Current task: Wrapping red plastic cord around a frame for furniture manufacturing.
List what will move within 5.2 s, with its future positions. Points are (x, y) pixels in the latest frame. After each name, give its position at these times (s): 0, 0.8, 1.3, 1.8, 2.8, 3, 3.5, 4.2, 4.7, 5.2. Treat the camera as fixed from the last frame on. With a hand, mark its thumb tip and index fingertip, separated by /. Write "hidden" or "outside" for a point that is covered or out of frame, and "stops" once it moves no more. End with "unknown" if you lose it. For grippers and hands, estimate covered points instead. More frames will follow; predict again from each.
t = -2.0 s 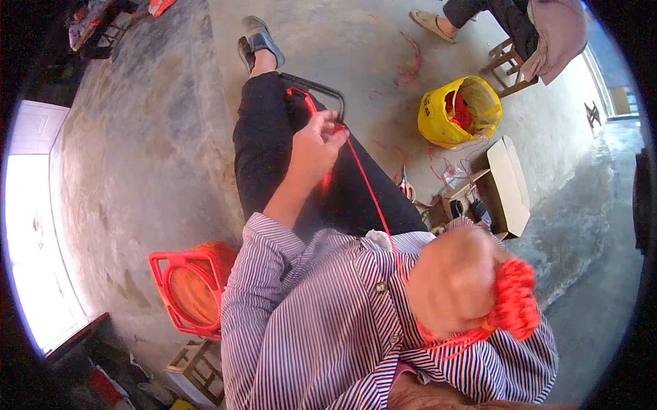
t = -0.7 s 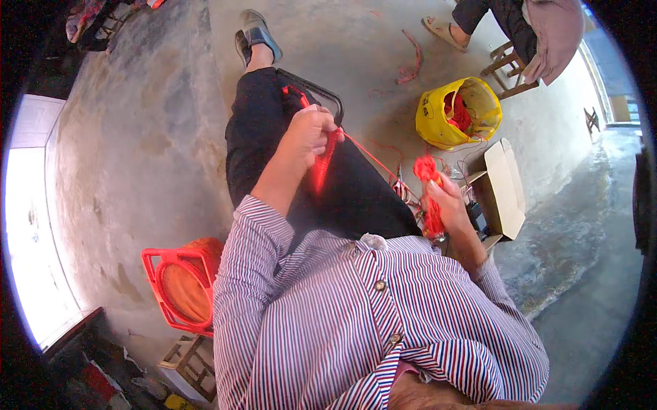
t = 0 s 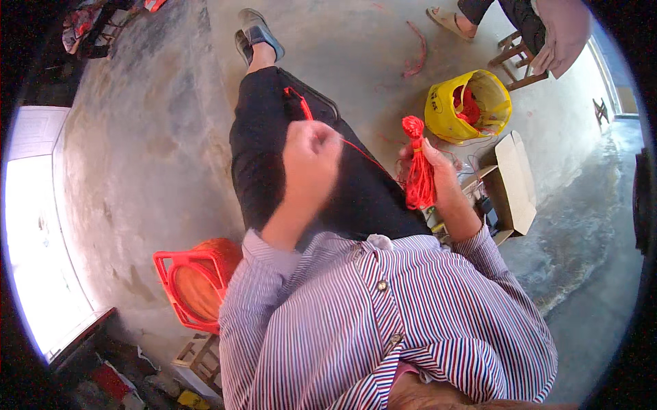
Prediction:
bundle of red plastic cord: (418, 166) (335, 117) (363, 289) (372, 152) (441, 184) (465, 182) (374, 166) (303, 114) (366, 110) (388, 252)
left hand: (335, 135)/(327, 131) (324, 124)/(319, 107) (344, 143)/(332, 125) (319, 110)/(319, 109) (326, 118)/(326, 123) (322, 126)/(321, 123) (367, 155)/(355, 126) (304, 117)/(310, 108) (334, 141)/(328, 123) (340, 146)/(331, 128)
right hand: (424, 141)/(406, 147) (345, 124)/(346, 110) (378, 292)/(372, 267) (383, 153)/(385, 133) (457, 175)/(434, 170) (484, 162)/(468, 160) (376, 157)/(362, 170) (340, 132)/(339, 115) (384, 107)/(379, 109) (402, 265)/(433, 241)

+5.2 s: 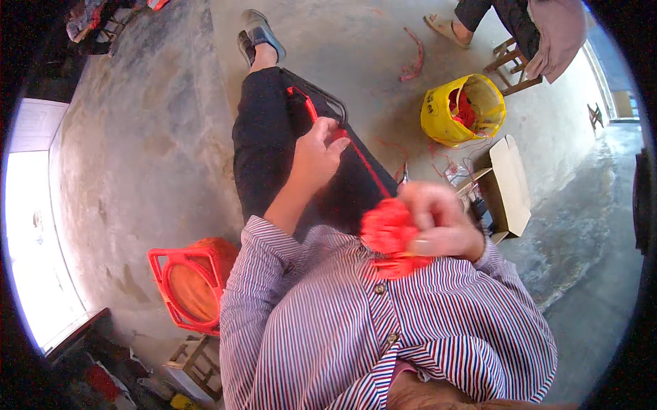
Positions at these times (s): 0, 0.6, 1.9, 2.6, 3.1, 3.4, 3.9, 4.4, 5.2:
bundle of red plastic cord: (392, 238) (344, 121) (422, 182) (347, 115) (439, 149) (379, 155) (398, 165) (332, 128) (448, 202)
left hand: (343, 143)/(335, 125) (319, 111)/(328, 122) (372, 157)/(367, 147) (325, 123)/(323, 109) (346, 144)/(338, 131) (346, 140)/(337, 122) (344, 133)/(330, 116) (312, 112)/(314, 122) (334, 119)/(334, 119)
right hand: (406, 250)/(436, 228) (348, 131)/(345, 117) (425, 154)/(406, 164) (364, 121)/(365, 108) (435, 124)/(426, 114) (370, 164)/(364, 154) (395, 182)/(384, 169) (336, 132)/(329, 116) (451, 179)/(445, 182)

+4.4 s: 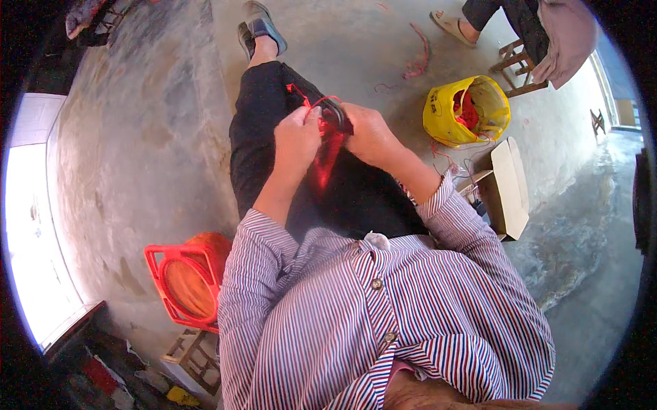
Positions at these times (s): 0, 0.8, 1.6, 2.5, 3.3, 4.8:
bundle of red plastic cord: (334, 127) (448, 207) (317, 122) (392, 303) (336, 130) (358, 135)
black metal frame partly wrapped in red cord: (326, 113) (331, 111) (334, 147) (334, 117) (327, 116) (313, 101)
left hand: (314, 110)/(315, 120) (337, 118)/(337, 118) (323, 116)/(325, 91) (349, 140)/(343, 124) (321, 114)/(328, 120) (359, 139)/(353, 123)
right hand: (338, 132)/(332, 115) (453, 183)/(446, 186) (381, 116)/(367, 115) (415, 320)/(392, 295) (352, 132)/(349, 120) (378, 150)/(361, 167)

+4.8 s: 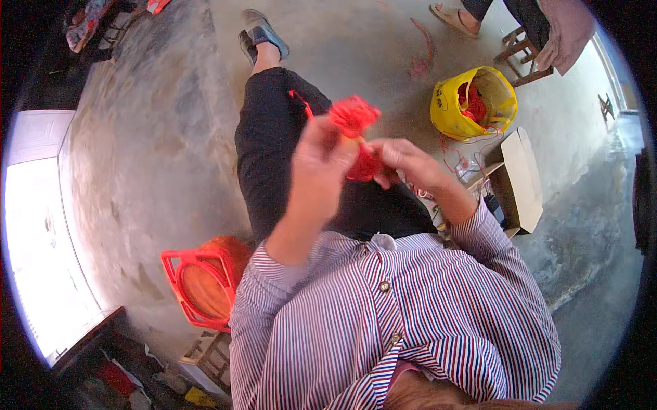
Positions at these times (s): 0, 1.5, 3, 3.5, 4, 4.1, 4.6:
bundle of red plastic cord: (356, 136) (446, 239) (429, 179) (463, 166) (407, 167) (407, 172) (295, 128)
black metal frame partly wrapped in red cord: (308, 107) (321, 111) (328, 119) (328, 116) (327, 128) stops
left hand: (356, 140)/(349, 125) (337, 123)/(329, 116) (334, 128)/(346, 120) (335, 123)/(337, 128) (400, 186)/(397, 163) (394, 185)/(394, 166) (321, 133)/(321, 121)
right hand: (378, 149)/(364, 167) (453, 258)/(437, 229) (434, 150)/(419, 160) (474, 137)/(461, 140) (403, 171)/(386, 164) (403, 195)/(382, 184) (339, 136)/(332, 116)

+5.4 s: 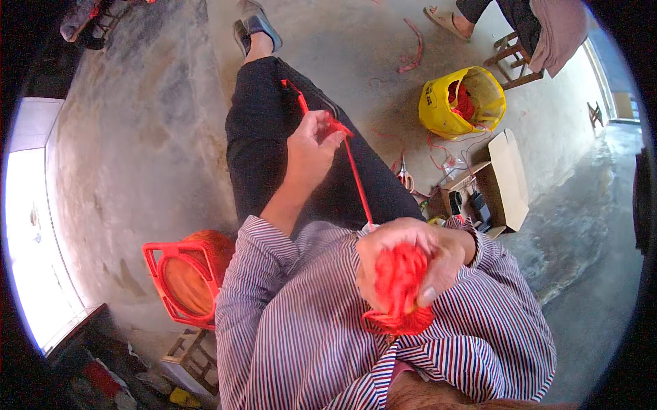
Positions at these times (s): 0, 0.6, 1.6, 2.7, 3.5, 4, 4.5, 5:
bundle of red plastic cord: (399, 287) (368, 141) (332, 125) (464, 95) (381, 175) (275, 123) (427, 175) (463, 352)
left hand: (340, 132)/(331, 121) (342, 133)/(333, 121) (310, 112)/(319, 120) (313, 97)/(321, 116) (385, 165)/(374, 140) (301, 126)/(305, 110) (340, 136)/(328, 125) (336, 126)/(325, 116)
right hand: (438, 308)/(387, 284) (368, 123)/(356, 124) (348, 129)/(343, 118) (480, 83)/(465, 70) (386, 159)/(367, 165) (334, 123)/(329, 109) (484, 142)/(449, 134) (491, 326)/(447, 322)

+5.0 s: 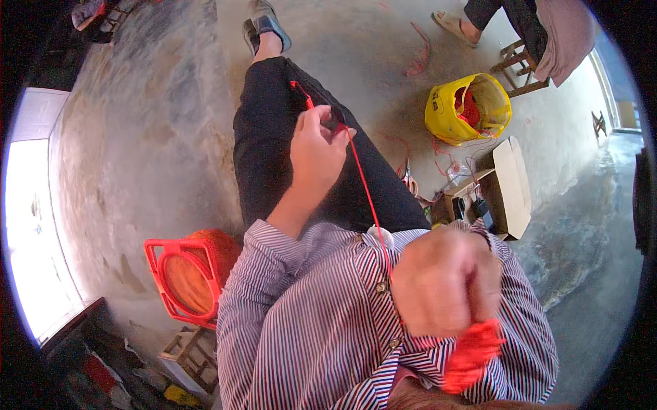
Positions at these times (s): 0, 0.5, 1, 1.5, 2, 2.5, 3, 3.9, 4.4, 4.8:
bundle of red plastic cord: (470, 354) (334, 128) (398, 73) (438, 171) (349, 137) (339, 117) (459, 178) (341, 123) (354, 103) (375, 111)
black metal frame partly wrapped in red cord: (328, 111) (324, 111) (329, 107) (324, 110) (317, 87) (317, 87) (328, 115) (324, 114) (324, 114) (329, 111)
left hand: (344, 129)/(333, 118) (319, 112)/(323, 119) (323, 102)/(328, 115) (333, 117)/(332, 133) (347, 127)/(347, 103) (323, 126)/(316, 112) (345, 138)/(335, 132) (308, 116)/(308, 118) (295, 106)/(305, 109) (330, 119)/(348, 119)
right hand: (497, 329)/(455, 324) (343, 131)/(342, 121) (442, 58)/(419, 44) (449, 147)/(439, 143) (382, 125)/(359, 128) (350, 119)/(350, 106) (464, 159)/(429, 147) (339, 124)/(337, 110) (363, 90)/(358, 87) (384, 95)/(379, 96)

